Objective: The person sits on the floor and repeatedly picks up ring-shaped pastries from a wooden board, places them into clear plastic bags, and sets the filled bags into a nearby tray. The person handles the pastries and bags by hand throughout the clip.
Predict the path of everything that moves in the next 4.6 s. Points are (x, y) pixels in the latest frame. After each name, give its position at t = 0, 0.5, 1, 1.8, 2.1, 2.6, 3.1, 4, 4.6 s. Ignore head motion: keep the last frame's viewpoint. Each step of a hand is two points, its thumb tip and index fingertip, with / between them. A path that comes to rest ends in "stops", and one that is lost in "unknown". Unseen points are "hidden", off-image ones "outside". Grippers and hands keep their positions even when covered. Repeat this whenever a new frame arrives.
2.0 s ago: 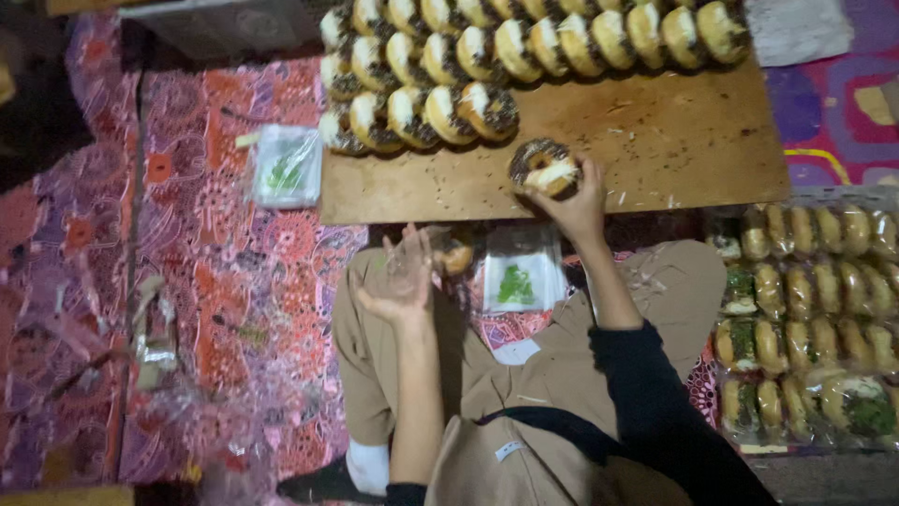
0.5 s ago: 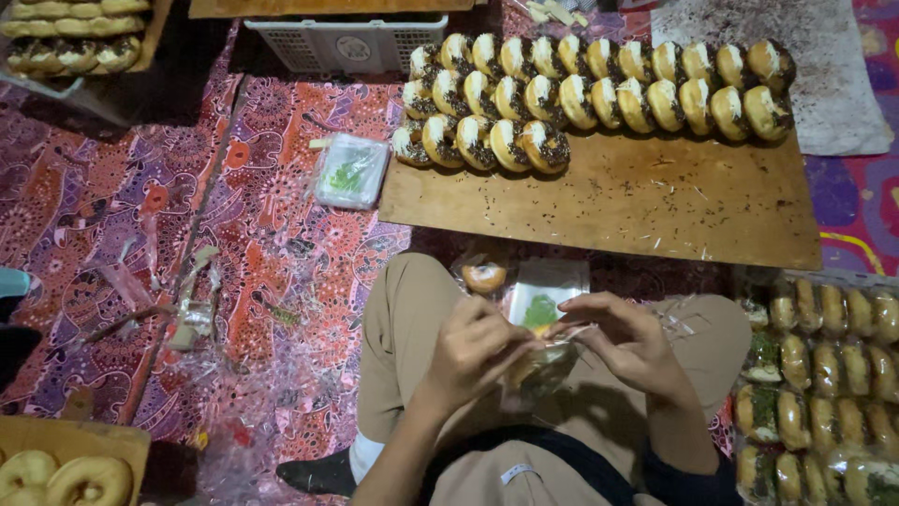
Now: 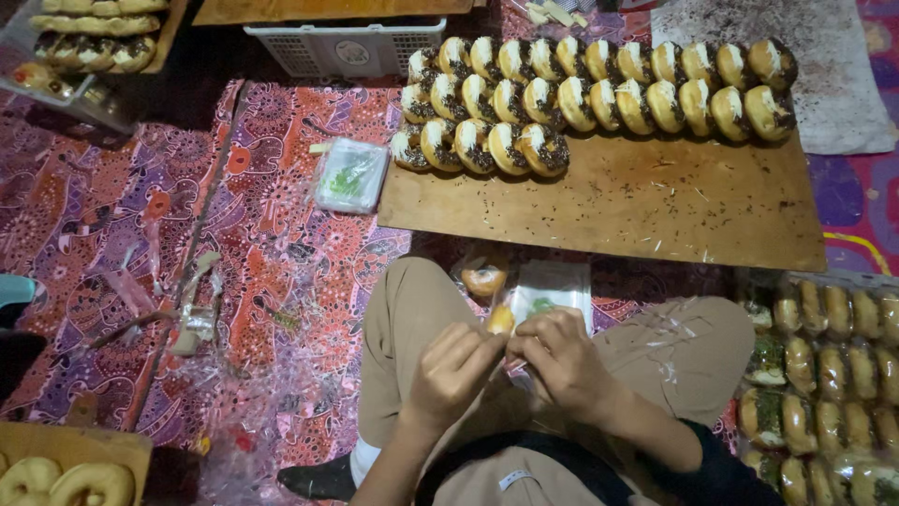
ring donut with chocolate sprinkles and cream: (500, 323) (495, 331) (466, 361) (453, 297) (488, 266) stops
ring donut with chocolate sprinkles and cream: (542, 150) (542, 150) (542, 150) (542, 150) (542, 150) (542, 150) (542, 150) (540, 140) (613, 195)
clear plastic bag with green print: (503, 330) (498, 336) (466, 364) (455, 300) (489, 268) stops
clear plastic bag with green print: hidden hidden hidden (543, 306) (543, 311) (552, 317) (539, 294) (421, 294) (409, 312)
left hand: (497, 363)/(498, 338) (487, 370)/(494, 347) (435, 341)/(430, 340) (430, 300)/(423, 306) (473, 256)/(460, 244) (568, 300)/(569, 306) (498, 298)/(502, 263) (388, 286)/(405, 274) (376, 302)/(393, 291)
right hand: (518, 358)/(515, 341) (525, 368)/(519, 353) (533, 370)/(518, 319) (534, 302)/(536, 297) (549, 293)/(549, 291) (564, 342)/(563, 334) (547, 337)/(530, 287) (519, 151)/(582, 124) (604, 233)/(657, 188)

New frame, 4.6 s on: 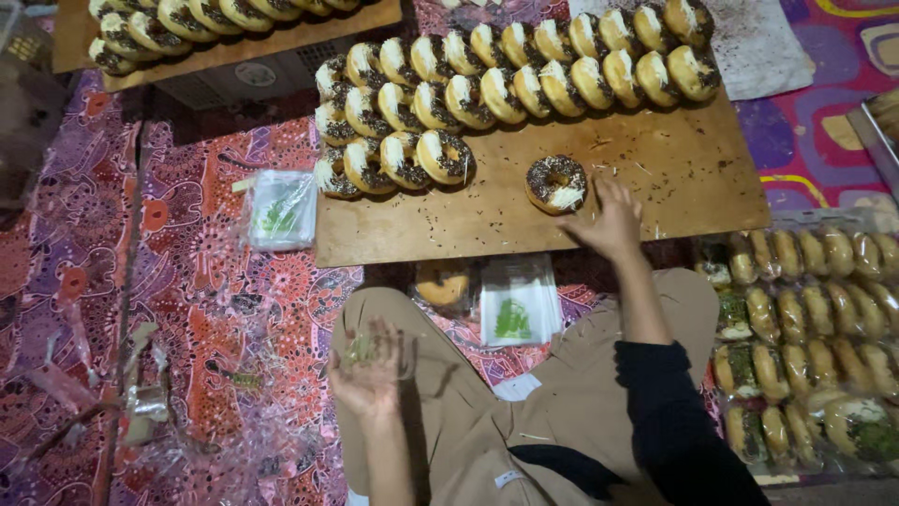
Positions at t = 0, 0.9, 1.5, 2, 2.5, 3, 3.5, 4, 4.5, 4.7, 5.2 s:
ring donut with chocolate sprinkles and cream: (556, 184) (448, 316) (448, 316) (528, 401) (471, 363) (432, 401) (407, 335) (451, 311) (462, 297) (487, 338) (730, 311)
clear plastic bag with green print: (371, 351) (454, 317) (458, 323) (526, 410) (477, 371) (434, 403) (408, 338) (451, 313) (460, 299) (484, 338) (732, 315)
left hand: (332, 351)/(350, 332) (385, 328)/(406, 276) (450, 342)/(454, 285) (508, 396)/(494, 385) (476, 422)/(470, 406) (387, 403)/(384, 397) (362, 331)/(362, 333) (425, 325)/(410, 323) (466, 299)/(446, 293) (512, 350)/(476, 325) (649, 376)/(678, 351)
right hand: (555, 225)/(598, 170) (463, 359)/(472, 293) (496, 340)/(494, 322) (544, 380)/(528, 350) (513, 397)/(511, 384) (481, 421)/(454, 354) (436, 307)/(435, 312) (460, 322)/(478, 313) (476, 302)/(501, 285) (525, 340)/(529, 315) (789, 338)/(775, 331)

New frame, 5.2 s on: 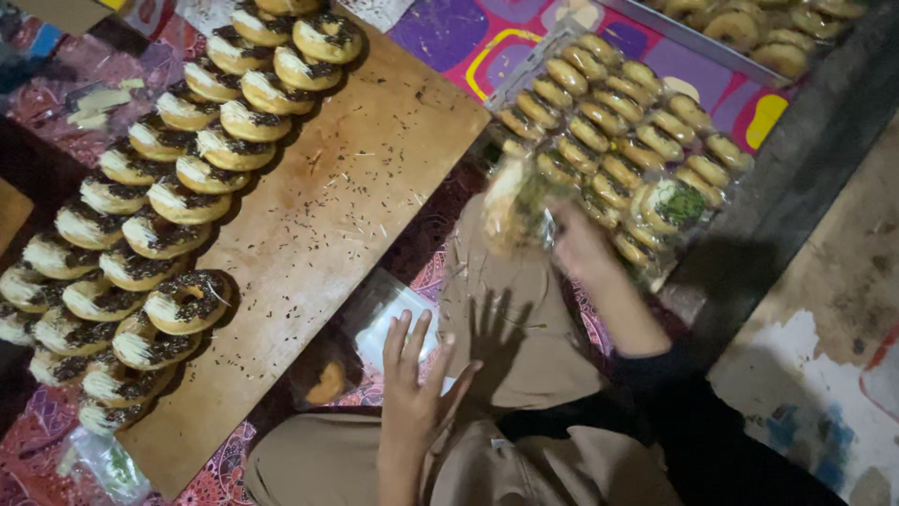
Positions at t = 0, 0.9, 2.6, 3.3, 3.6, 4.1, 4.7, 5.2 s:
ring donut with chocolate sprinkles and cream: (514, 208) (540, 110) (529, 132) stops
clear plastic bag with green print: (517, 211) (540, 110) (531, 132) stops
clear plastic bag with green print: hidden hidden hidden (377, 367) (334, 391) (326, 417) (344, 430) (335, 443)
left hand: (460, 366)/(451, 338) (351, 355)/(296, 364) (363, 402)/(351, 397) (344, 385)/(304, 398) (366, 408)/(358, 384) (367, 455)/(349, 438) (390, 478)/(374, 463) (295, 491)/(297, 439)
right hand: (549, 210)/(541, 208) (530, 145)/(560, 76) (496, 164)/(493, 167) (371, 355)/(367, 351) (380, 393)/(351, 385) (373, 444)/(321, 414) (377, 437)/(340, 422) (349, 468)/(315, 446)

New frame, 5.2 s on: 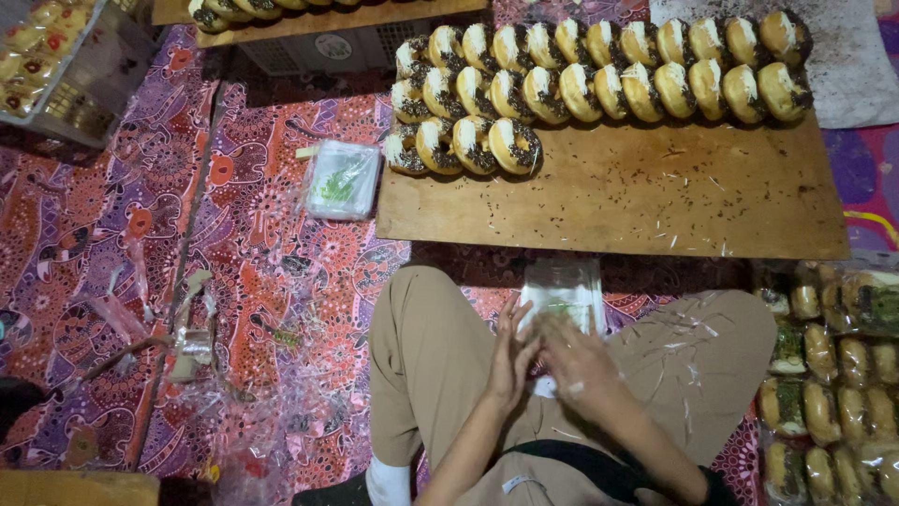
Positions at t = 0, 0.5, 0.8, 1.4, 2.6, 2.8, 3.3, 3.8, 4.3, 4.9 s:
ring donut with chocolate sprinkles and cream: (514, 146) (514, 146) (528, 164) (580, 197) (534, 313) (523, 324) (525, 314) (541, 332) (584, 331) (609, 387)
clear plastic bag with green print: (548, 323) (421, 310) (436, 342) (441, 312) (522, 313) (525, 326) (526, 323) (546, 345) (594, 351) (617, 403)
left hand: (502, 318)/(513, 294) (390, 314)/(415, 296) (380, 348)/(420, 317) (401, 302)/(438, 286) (511, 353)/(527, 268) (515, 335)/(528, 266) (530, 340)/(543, 278) (488, 337)/(508, 312) (506, 357)/(492, 317) (594, 445)/(602, 429)
right hand: (542, 346)/(539, 310) (521, 181)/(572, 148) (514, 189)/(562, 127) (563, 223)/(603, 187) (536, 358)/(577, 304) (523, 366)/(562, 304) (570, 337)/(575, 312) (570, 337)/(581, 327) (599, 378)/(596, 364) (647, 415)/(638, 403)

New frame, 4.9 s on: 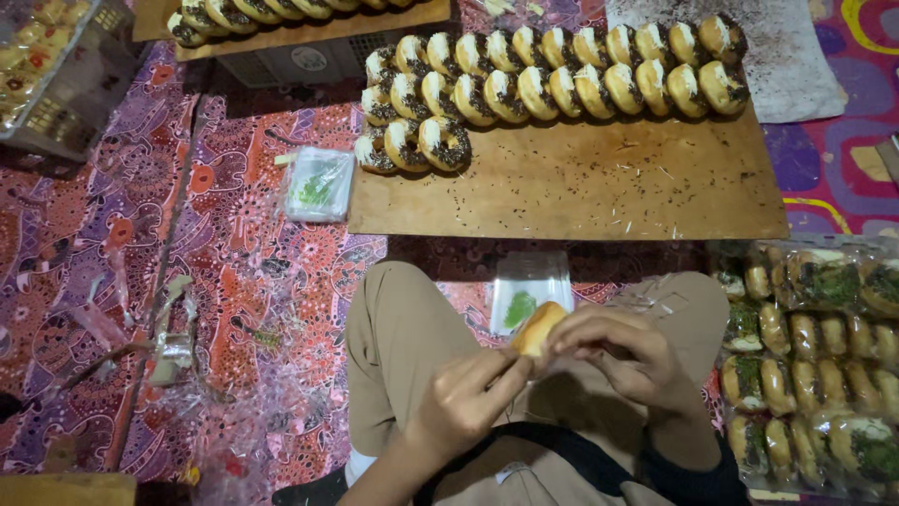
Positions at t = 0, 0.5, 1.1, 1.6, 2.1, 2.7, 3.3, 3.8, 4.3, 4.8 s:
ring donut with chocolate sprinkles and cream: (538, 332) (499, 322) (458, 373) (414, 291) (457, 280) (459, 273) stops
ring donut with chocolate sprinkles and cream: (444, 143) (444, 143) (444, 143) (444, 143) (444, 143) (444, 143) (444, 143) (444, 136) (510, 185) (468, 284)
clear plastic bag with green print: (538, 337) (500, 328) (459, 377) (415, 292) (457, 283) (459, 274) stops
clear plastic bag with green print: hidden hidden hidden hidden (516, 310) (504, 307) (465, 295) (395, 307) (380, 303) (430, 272)
left hand: (520, 377)/(524, 360) (506, 370)/(501, 344) (412, 354)/(410, 347) (384, 305)/(382, 307) (433, 285)/(429, 288) (499, 281)/(488, 271) (423, 283)/(444, 261) (366, 294)/(377, 293) (344, 298)/(368, 286) (376, 283)/(399, 247)
right hand: (569, 352)/(559, 340) (520, 364)/(523, 349) (501, 374)/(491, 334) (457, 286)/(454, 284) (532, 296)/(540, 291) (521, 296)/(520, 292) (453, 327)/(449, 299) (429, 165)/(471, 113) (500, 213)/(543, 178) (475, 318)/(487, 267)

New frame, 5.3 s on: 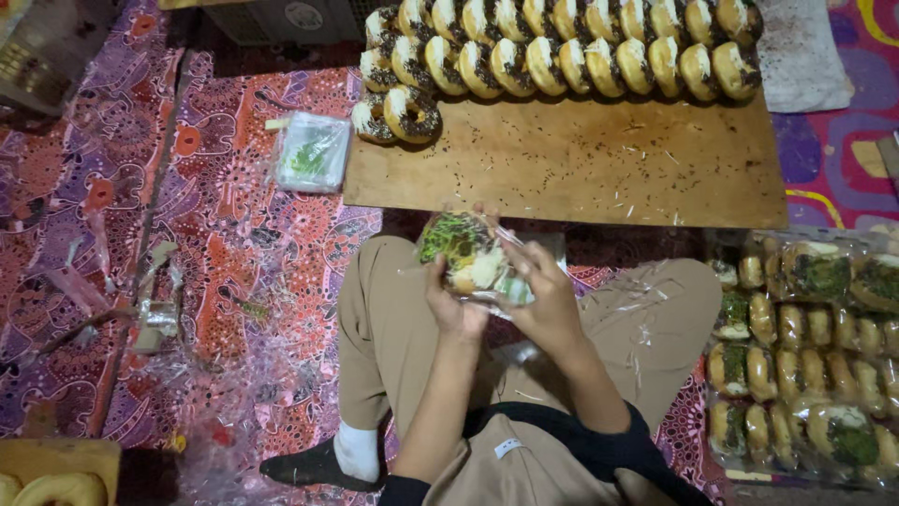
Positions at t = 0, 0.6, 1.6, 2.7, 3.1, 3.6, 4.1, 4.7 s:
ring donut with chocolate sprinkles and cream: (465, 253) (543, 366) (453, 304) (467, 255) stops
ring donut with chocolate sprinkles and cream: (412, 114) (412, 114) (412, 114) (412, 114) (412, 114) (412, 114) (412, 114) (492, 143)
clear plastic bag with green print: (469, 257) (542, 365) (454, 306) (467, 257) stops
clear plastic bag with green print: hidden hidden hidden (510, 288) (520, 290) (566, 278) (361, 269) (344, 271)
left hand: (441, 258)/(455, 213) (520, 331)/(515, 317) (416, 264)/(414, 265) (448, 245)/(436, 231) (532, 272)/(515, 256) (567, 329)/(582, 309) (330, 256)/(344, 253) (303, 268)/(334, 250)
right hand: (497, 296)/(509, 251) (568, 316)/(560, 289) (475, 262)/(484, 272) (522, 275)/(529, 273) (531, 294)/(534, 290) (553, 293)/(557, 265) (417, 156)/(452, 127) (494, 194)/(538, 140)

